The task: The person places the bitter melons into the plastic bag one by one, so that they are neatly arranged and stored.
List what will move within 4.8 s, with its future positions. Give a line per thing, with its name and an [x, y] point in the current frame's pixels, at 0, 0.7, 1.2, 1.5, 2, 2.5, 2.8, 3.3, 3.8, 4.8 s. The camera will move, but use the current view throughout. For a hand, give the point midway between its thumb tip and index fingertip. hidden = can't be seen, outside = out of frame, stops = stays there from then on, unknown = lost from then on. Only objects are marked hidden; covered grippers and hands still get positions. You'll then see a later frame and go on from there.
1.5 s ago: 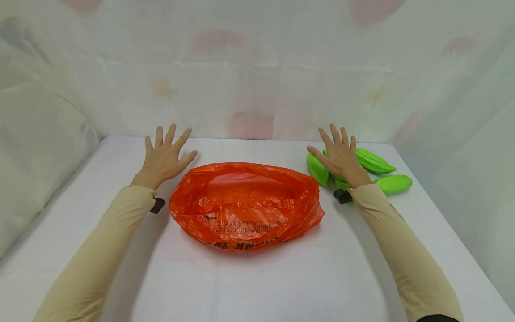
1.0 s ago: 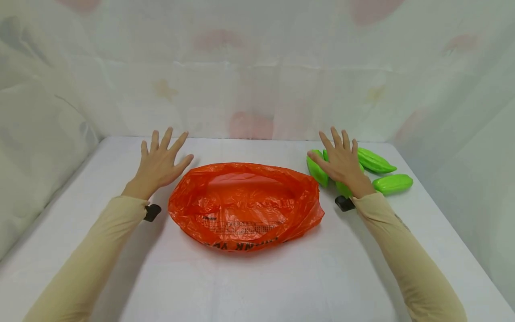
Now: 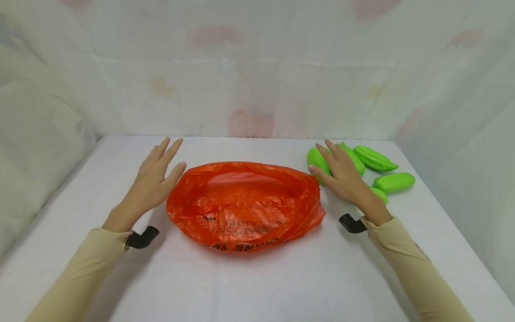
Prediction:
left hand: [176, 152] [181, 171] [183, 182] [184, 179] [185, 178] [188, 184] [182, 186] [190, 192] [189, 190] [186, 187]
right hand: [309, 155] [301, 174] [293, 183] [290, 184] [293, 179] [292, 181] [292, 181] [291, 181] [294, 177] [311, 171]

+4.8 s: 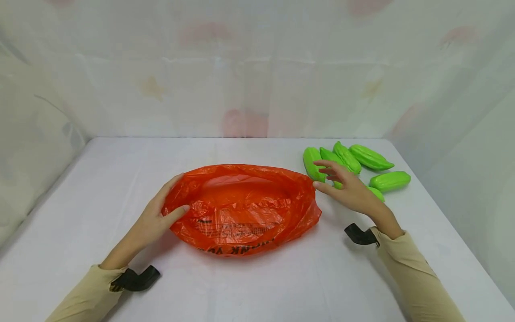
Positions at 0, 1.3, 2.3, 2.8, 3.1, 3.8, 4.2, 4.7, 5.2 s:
green bitter melon: [375, 194] [375, 194] [354, 197] [350, 193] [345, 190] [336, 185] [331, 183] [320, 179] [300, 181]
right hand: [309, 174] [342, 182] [343, 197] [340, 192] [337, 186] [329, 181] [326, 178] [319, 174] [301, 175]

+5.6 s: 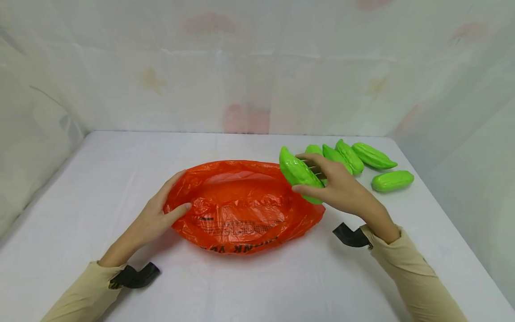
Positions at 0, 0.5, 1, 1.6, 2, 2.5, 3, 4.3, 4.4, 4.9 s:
red plastic bag: [244, 207] hidden hidden [228, 212] [224, 219] hidden hidden hidden [245, 189] [248, 182]
green bitter melon: [302, 176] [277, 178] [258, 184] [240, 194] [232, 197] [223, 203] [219, 204] [202, 208] stops
right hand: [289, 175] [264, 178] [244, 182] [228, 191] [221, 193] [212, 197] [208, 197] [200, 209] [200, 208] [204, 206]

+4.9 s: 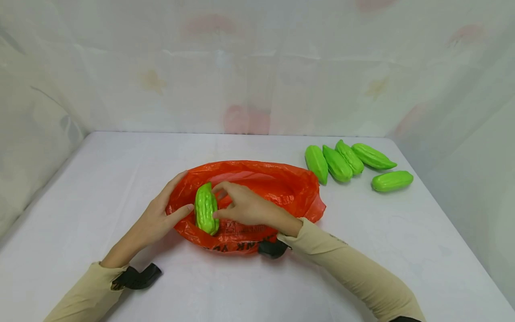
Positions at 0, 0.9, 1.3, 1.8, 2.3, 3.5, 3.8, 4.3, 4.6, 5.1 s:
red plastic bag: [249, 182] [234, 213] [241, 208] [245, 207] hidden hidden hidden hidden [245, 206] [246, 206]
right hand: [205, 205] [229, 201] [240, 191] [260, 176] [279, 166] [306, 151] [308, 153] [308, 157] [309, 158] [308, 162]

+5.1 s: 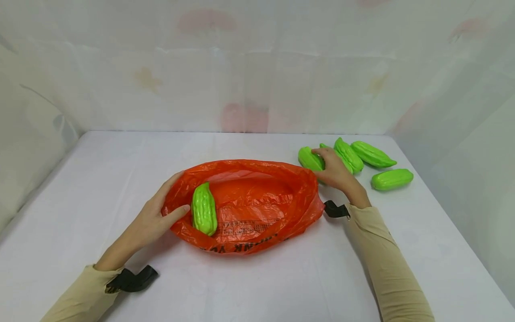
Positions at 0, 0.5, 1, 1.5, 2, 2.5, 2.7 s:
green bitter melon: [312, 160] [310, 161] [311, 159] [315, 154] [316, 151] stops
right hand: [306, 160] [303, 162] [305, 159] [310, 155] [311, 150] [310, 147] [309, 146]

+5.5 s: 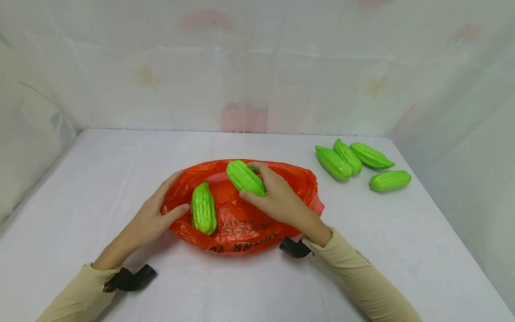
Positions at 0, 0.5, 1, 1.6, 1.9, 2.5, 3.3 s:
red plastic bag: [238, 210] [239, 219] [239, 228] [242, 227] [243, 226] [244, 224] hidden
green bitter melon: [246, 181] [239, 186] [233, 194] [224, 200] stops
right hand: [237, 180] [230, 185] [222, 189] [221, 200] [221, 202] [228, 198] [243, 190]

